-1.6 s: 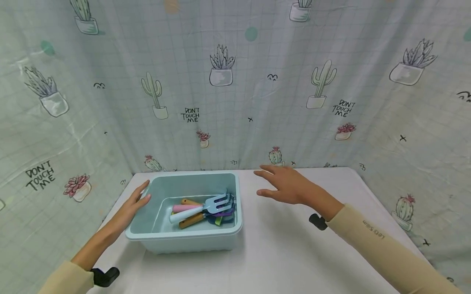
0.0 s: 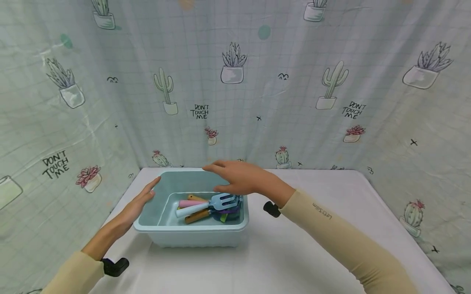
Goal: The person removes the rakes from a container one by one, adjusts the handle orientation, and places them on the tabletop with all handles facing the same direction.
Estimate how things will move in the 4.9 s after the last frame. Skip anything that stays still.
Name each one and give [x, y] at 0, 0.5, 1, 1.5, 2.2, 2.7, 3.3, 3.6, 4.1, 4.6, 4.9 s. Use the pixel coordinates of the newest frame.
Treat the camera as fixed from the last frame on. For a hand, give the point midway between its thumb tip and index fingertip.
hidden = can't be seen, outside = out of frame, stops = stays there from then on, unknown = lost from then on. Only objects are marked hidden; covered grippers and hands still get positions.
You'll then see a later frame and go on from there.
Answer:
light blue hand rake: [208, 205] [208, 205] [208, 205] [208, 205] [208, 205] [206, 202] [205, 197] [203, 198] [196, 192] [199, 177] [214, 171]
right hand: [206, 181] [187, 185] [187, 199] [190, 206] [196, 209] [194, 204] [191, 198] [189, 199] [183, 195] [188, 180] [202, 174]

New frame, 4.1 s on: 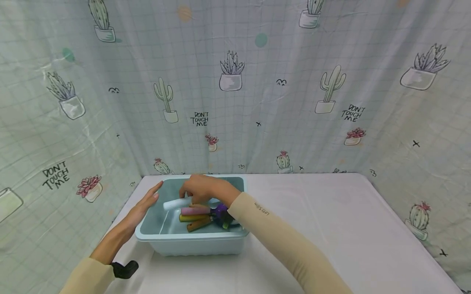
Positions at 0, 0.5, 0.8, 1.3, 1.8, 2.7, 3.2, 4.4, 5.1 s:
light blue hand rake: [197, 198] [199, 184] [214, 177] [246, 173] [272, 169] [294, 183] [295, 194] [293, 202] [293, 202]
right hand: [185, 202] [189, 187] [203, 180] [233, 174] [258, 170] [281, 184] [282, 194] [283, 201] [277, 181]

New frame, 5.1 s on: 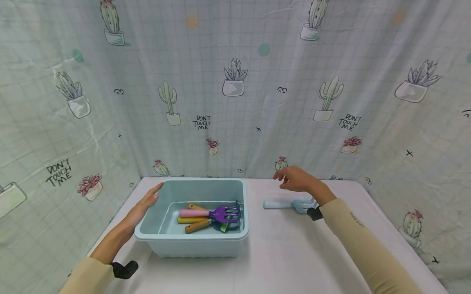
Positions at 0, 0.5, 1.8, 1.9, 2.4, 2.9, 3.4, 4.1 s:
right hand: [275, 185] [264, 176] [237, 175] [236, 175] [225, 178] [207, 183] [193, 192] [187, 206]

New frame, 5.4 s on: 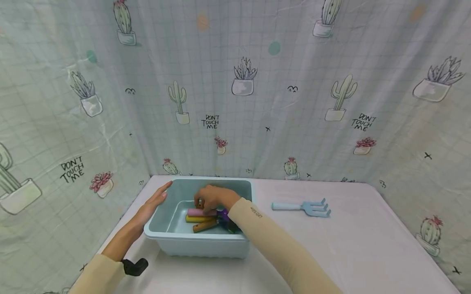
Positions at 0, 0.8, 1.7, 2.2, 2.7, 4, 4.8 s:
purple hand rake with pink handle: [217, 214] [218, 214] [213, 210] [213, 209] [211, 207] [210, 201] [231, 181]
right hand: [198, 212] [201, 213] [194, 210] [192, 209] [191, 207] [189, 202] [210, 180]

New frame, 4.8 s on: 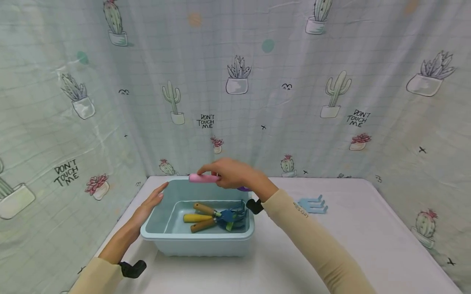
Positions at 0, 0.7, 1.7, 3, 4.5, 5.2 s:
purple hand rake with pink handle: [225, 180] [266, 185] [304, 210] [306, 223] stops
right hand: [206, 180] [245, 183] [285, 209] [288, 221] [255, 186] [215, 184]

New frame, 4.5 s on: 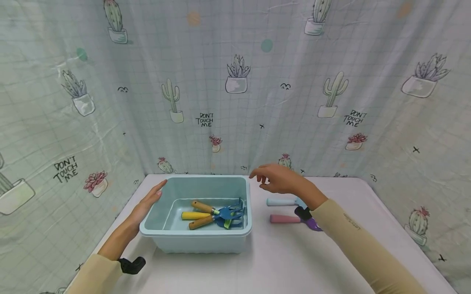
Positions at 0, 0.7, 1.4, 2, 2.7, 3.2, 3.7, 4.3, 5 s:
right hand: [254, 184] [214, 182] [193, 201] [192, 213] [196, 219] [199, 221] [199, 221] [195, 218] [190, 213]

